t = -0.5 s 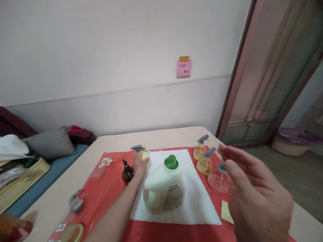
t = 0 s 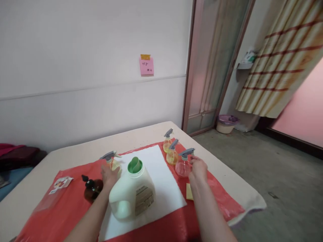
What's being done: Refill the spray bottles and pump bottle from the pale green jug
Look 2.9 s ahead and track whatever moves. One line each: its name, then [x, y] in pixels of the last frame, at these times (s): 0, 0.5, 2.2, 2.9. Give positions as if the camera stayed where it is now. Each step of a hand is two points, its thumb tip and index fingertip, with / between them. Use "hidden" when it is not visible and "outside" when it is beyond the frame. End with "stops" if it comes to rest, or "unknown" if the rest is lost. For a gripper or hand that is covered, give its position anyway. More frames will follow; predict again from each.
pink spray bottle: [183, 168] [179, 166] hidden [99, 181]
grey spray head with green collar and straight tube: [187, 154] [188, 151] [200, 160] [218, 151]
left hand: [119, 166]/[106, 165] [97, 175]/[90, 173] unknown
right hand: [193, 151]/[193, 153] [180, 150]/[182, 152] [202, 170]/[185, 156] [219, 150]/[204, 144]

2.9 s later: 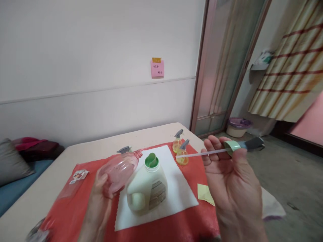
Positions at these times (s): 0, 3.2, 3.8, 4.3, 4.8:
pink spray bottle: [119, 172] hidden [125, 163] [125, 161] [127, 158]
right hand: [242, 144]/[225, 140] [237, 142]/[220, 140] [238, 142]/[221, 140] [236, 142]/[220, 140] [235, 143]/[220, 141]

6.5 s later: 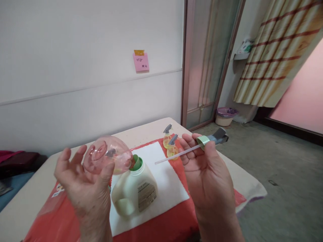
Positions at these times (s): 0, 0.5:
pink spray bottle: [107, 157] [103, 169]
left hand: [113, 159]/[69, 148] [102, 173]/[71, 156]

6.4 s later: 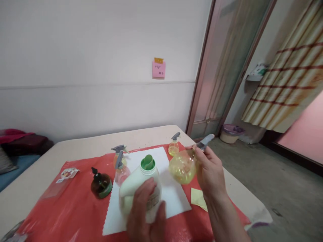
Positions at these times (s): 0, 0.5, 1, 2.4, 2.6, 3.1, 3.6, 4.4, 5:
round yellow spray bottle: [183, 167] [165, 199] [161, 194] [120, 171] [120, 169] [121, 166] [122, 164] [125, 156] [127, 154]
grey spray head with peach collar and tube: [204, 143] [187, 155] [184, 153] [218, 148] [215, 148] [215, 148] [202, 150] stops
left hand: [160, 199]/[149, 184] [173, 214]/[146, 183] [163, 210]/[145, 180] [112, 167]/[109, 157] [113, 165]/[105, 159] [114, 162]/[106, 158] [117, 160]/[108, 153] [126, 155]/[104, 143] [132, 159]/[99, 143]
right hand: [195, 146]/[191, 146] [186, 164]/[177, 159] [183, 161]/[174, 158] [211, 144]/[204, 142] [207, 145]/[200, 142] [206, 145]/[200, 142] [189, 148]/[188, 144] stops

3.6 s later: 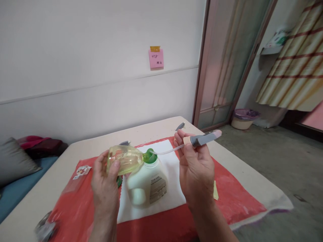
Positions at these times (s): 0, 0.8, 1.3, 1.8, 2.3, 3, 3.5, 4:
round yellow spray bottle: [125, 160] [127, 152] [130, 150] [122, 162] [117, 171] [131, 178] [128, 180] [131, 179]
grey spray head with peach collar and tube: [201, 140] [201, 140] [200, 139] [200, 139] [190, 140] [178, 148] [182, 149] [178, 148]
left hand: [117, 157]/[109, 151] [125, 152]/[104, 142] [130, 155]/[97, 142] [122, 163]/[107, 146] [108, 168]/[114, 157] [116, 173]/[127, 159] [118, 171]/[130, 159] [125, 178]/[126, 159]
right hand: [187, 139]/[187, 135] [188, 139]/[187, 135] [187, 140]/[186, 134] [188, 139]/[187, 134] [179, 141]/[175, 137] [168, 160]/[160, 146] [172, 162]/[163, 146] [168, 160]/[159, 148]

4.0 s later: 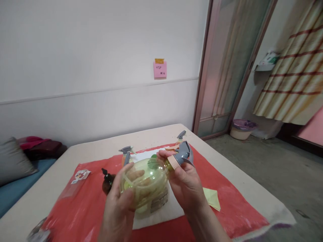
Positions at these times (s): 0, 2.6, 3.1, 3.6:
round yellow spray bottle: [144, 182] [115, 167] stops
grey spray head with peach collar and tube: [182, 155] [112, 154] stops
right hand: [176, 166]/[167, 153] [199, 146]/[203, 146] [190, 149]/[190, 150] [178, 138]/[180, 137]

